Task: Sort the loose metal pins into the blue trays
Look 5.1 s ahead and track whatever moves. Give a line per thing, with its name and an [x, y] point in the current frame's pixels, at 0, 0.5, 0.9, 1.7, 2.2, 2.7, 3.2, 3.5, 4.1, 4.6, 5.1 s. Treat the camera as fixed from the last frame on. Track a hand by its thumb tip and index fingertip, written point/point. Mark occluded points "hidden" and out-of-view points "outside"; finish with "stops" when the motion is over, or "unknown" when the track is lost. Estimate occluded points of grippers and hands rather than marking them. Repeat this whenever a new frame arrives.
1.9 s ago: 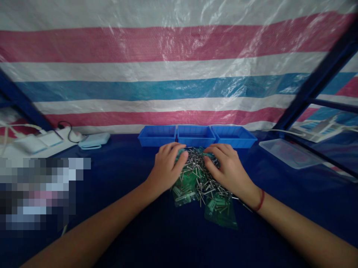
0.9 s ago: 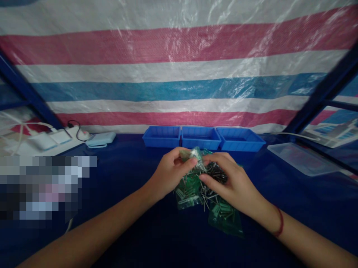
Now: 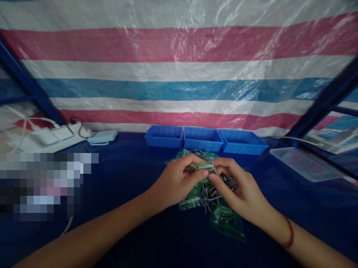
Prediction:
small green bag of pins: [202, 168] [176, 130] [174, 138] [174, 138] [174, 138] [174, 138] [174, 138] [174, 138] [174, 138] hidden hidden
small green bag of pins: [170, 162] [170, 162] [170, 162] [170, 162] [176, 164] [179, 148] [207, 168] [208, 176] [202, 161] [162, 135] [162, 135]
left hand: [208, 171]/[207, 170] [171, 139]/[173, 123] [175, 149]/[178, 149] [182, 130]/[180, 134] [180, 166]/[175, 161] [179, 151]/[179, 146] [195, 165]/[194, 150] [204, 160]/[209, 179] [199, 158]/[198, 165] [169, 132]/[168, 128] [182, 151]/[177, 153]
right hand: [213, 176]/[210, 165] [210, 179]/[205, 164] [212, 177]/[205, 168] [211, 179]/[203, 175] [209, 180]/[201, 176] [213, 177]/[205, 173] [220, 175]/[213, 173] [222, 180]/[210, 177] [211, 178]/[208, 178] [215, 178]/[207, 170] [209, 186]/[203, 190]

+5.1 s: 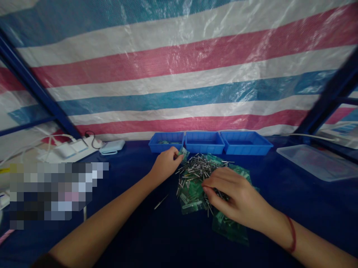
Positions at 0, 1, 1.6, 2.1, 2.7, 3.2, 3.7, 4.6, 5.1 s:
small green bag of pins: [182, 154] [209, 178] [207, 177] [193, 145] [172, 141] hidden hidden hidden hidden
small green bag of pins: [195, 189] [195, 189] [195, 189] [195, 189] [195, 189] [195, 189] [196, 179] [209, 165] [205, 173]
left hand: [184, 155]/[180, 158] [213, 167]/[210, 177] [216, 184]/[223, 183] [190, 146]/[186, 139] [173, 179]/[169, 179] [179, 179]/[179, 184] [182, 165]/[187, 165] unknown
right hand: [208, 189]/[203, 193] [223, 177]/[210, 171] [216, 167]/[212, 167] [222, 161]/[222, 153] [219, 164]/[218, 161] [202, 201]/[201, 192] [204, 176]/[200, 179] [221, 159]/[220, 163] [215, 165]/[215, 173]

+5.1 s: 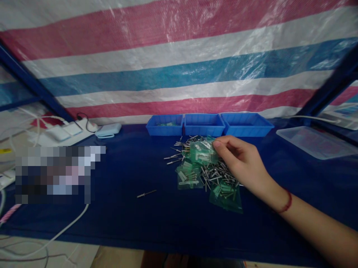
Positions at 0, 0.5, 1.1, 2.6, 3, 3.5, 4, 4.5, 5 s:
small green bag of pins: [203, 152] [201, 156] [212, 147] [203, 164] [201, 155] [163, 108] [166, 124] stops
small green bag of pins: [189, 177] [189, 177] [189, 177] [189, 177] [189, 177] [189, 177] [191, 172] [192, 169] [196, 155]
loose metal pin: [146, 194] [146, 194] [164, 172] hidden hidden hidden hidden hidden hidden
right hand: [214, 144]/[214, 152] [211, 147]/[213, 156] [225, 136]/[225, 145] [221, 165]/[206, 164] [208, 172]/[199, 163] [217, 154]/[215, 135] [214, 157]/[208, 141] [210, 162]/[205, 158] [205, 159]/[206, 145]

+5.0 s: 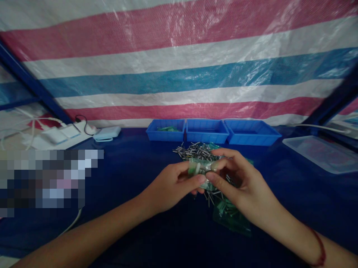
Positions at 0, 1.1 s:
small green bag of pins: [201, 170] [195, 174]
left hand: [207, 177]/[209, 177] [206, 176]/[200, 176]
right hand: [210, 173]/[211, 156] [209, 194]/[201, 190]

